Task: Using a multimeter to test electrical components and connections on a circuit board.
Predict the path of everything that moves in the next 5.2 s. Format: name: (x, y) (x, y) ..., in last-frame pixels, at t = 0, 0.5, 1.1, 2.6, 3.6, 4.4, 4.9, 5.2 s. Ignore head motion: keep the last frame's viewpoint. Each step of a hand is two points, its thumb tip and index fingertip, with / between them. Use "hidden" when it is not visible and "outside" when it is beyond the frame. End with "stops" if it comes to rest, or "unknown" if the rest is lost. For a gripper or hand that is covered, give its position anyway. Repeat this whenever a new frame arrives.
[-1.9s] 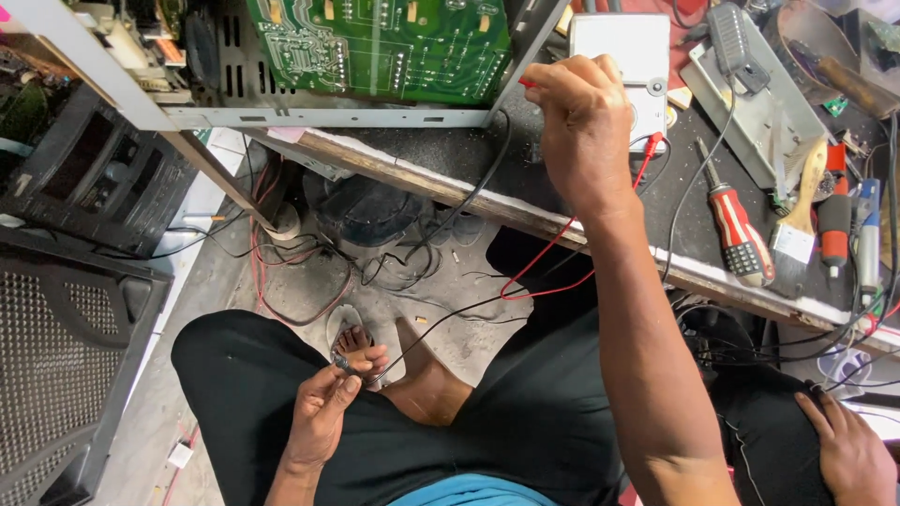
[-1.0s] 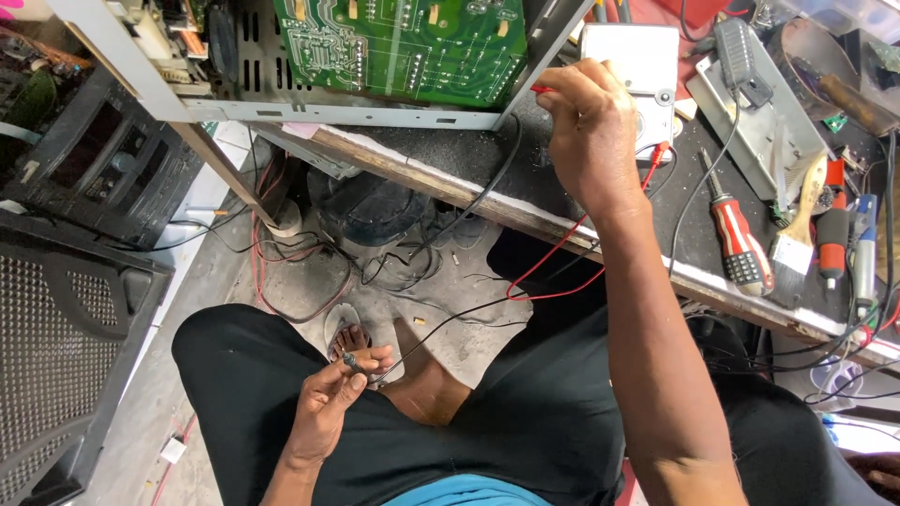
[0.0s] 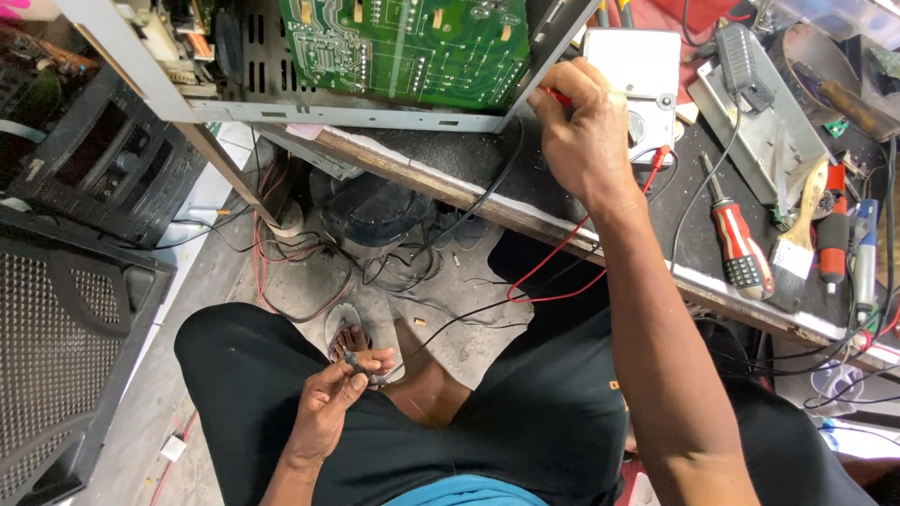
red multimeter probe: (555, 96) (551, 89) (564, 84) (522, 195) (520, 67) (516, 64) stops
black multimeter probe: (356, 365) (356, 367) (359, 367) (437, 116) (440, 29) (435, 25) stops
left hand: (363, 376)/(381, 366) (363, 377)/(380, 368) (368, 378)/(385, 369) (429, 154)/(433, 115) (462, 52)/(478, 6) (450, 44)/(467, 4) (451, 39)/(468, 6) (453, 35)/(466, 8)
right hand: (535, 93)/(533, 101) (538, 97)/(525, 94) (546, 87)/(553, 101) (507, 190)/(507, 168) (514, 105)/(516, 69) (510, 102)/(510, 68) stops

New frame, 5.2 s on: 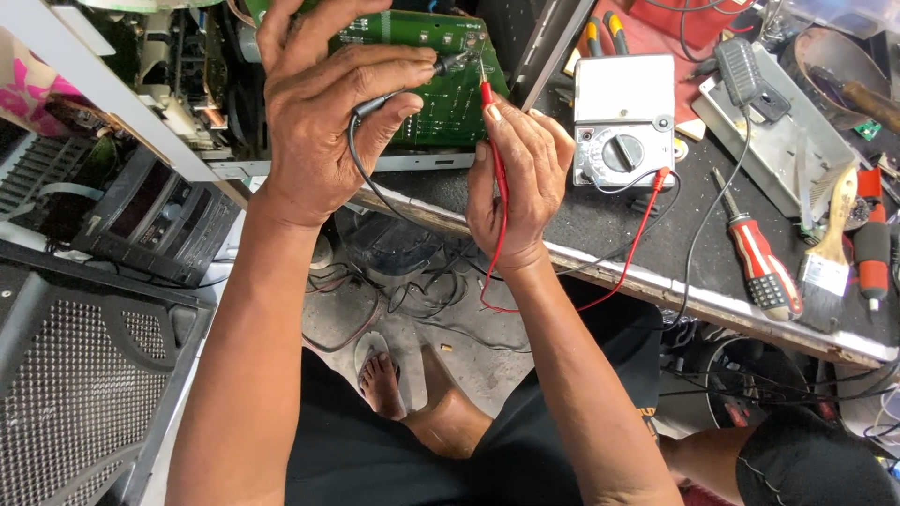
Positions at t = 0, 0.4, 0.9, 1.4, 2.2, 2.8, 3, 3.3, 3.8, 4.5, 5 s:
black multimeter probe: (408, 86) (407, 81) (407, 78) (408, 79) (414, 67) (412, 75) (418, 70) (415, 73) (415, 88) (410, 83) (407, 80)
left hand: (418, 99)/(435, 71) (421, 96)/(435, 66) (423, 90)/(435, 66) (420, 92)/(434, 61) (428, 69)/(433, 48) (422, 93)/(435, 54) (431, 88)/(440, 52) (429, 91)/(437, 52) (424, 94)/(436, 57) stops

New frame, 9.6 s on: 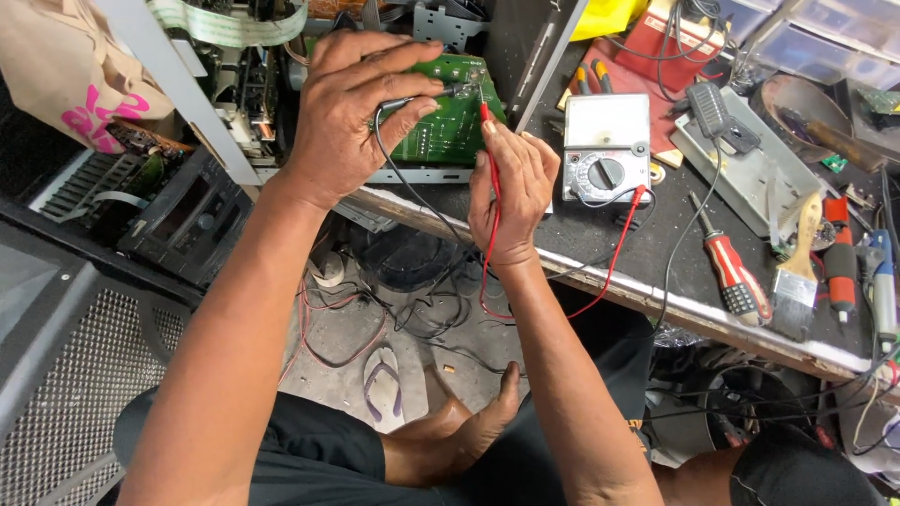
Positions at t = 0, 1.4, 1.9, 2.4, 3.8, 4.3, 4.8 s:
red multimeter probe: (487, 124) (487, 124) (489, 125) (488, 125) (471, 145) stops
black multimeter probe: (425, 96) (424, 94) (424, 93) (426, 93) (460, 194) stops
left hand: (426, 108)/(442, 78) (433, 104)/(444, 77) (434, 102)/(444, 78) (434, 101)/(444, 78) (449, 433)/(474, 402) unknown
right hand: (489, 152)/(482, 127) (487, 152)/(481, 132) (489, 151)/(483, 128) (488, 151)/(483, 129) (460, 168)/(458, 151) (456, 168)/(457, 152) (461, 163)/(461, 149)

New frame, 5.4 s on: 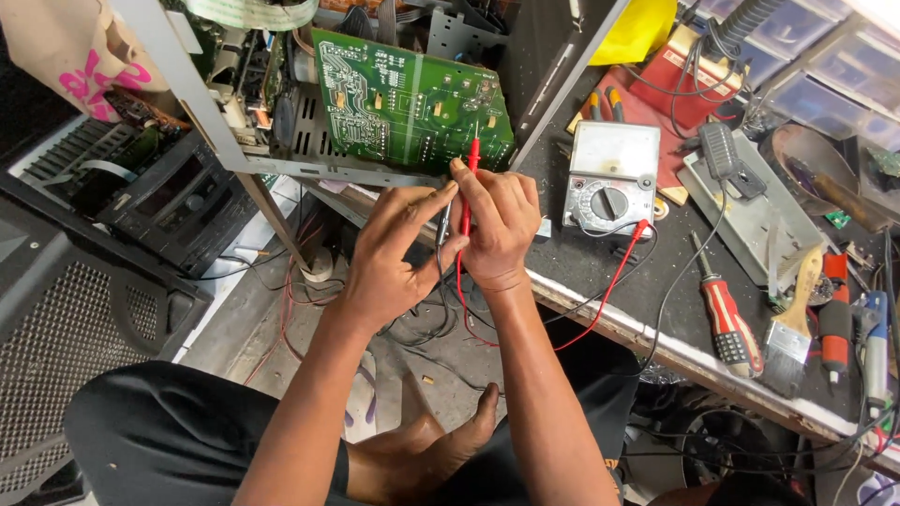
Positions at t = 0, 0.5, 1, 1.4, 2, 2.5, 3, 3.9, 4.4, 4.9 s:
red multimeter probe: (472, 163) (483, 154) (498, 150) (490, 149) stops
black multimeter probe: (446, 221) (432, 153) (444, 143) (443, 139) (448, 134) (456, 137) stops
left hand: (458, 232)/(454, 187) (427, 179)/(424, 141) (447, 172)/(441, 139) (447, 169)/(443, 139) (446, 166)/(450, 136) (452, 171)/(452, 143) stops
right hand: (455, 185)/(456, 163) (470, 181)/(472, 153) (488, 175)/(492, 148) (480, 174)/(482, 147) (481, 173)/(484, 149) (489, 178)/(486, 153) stops

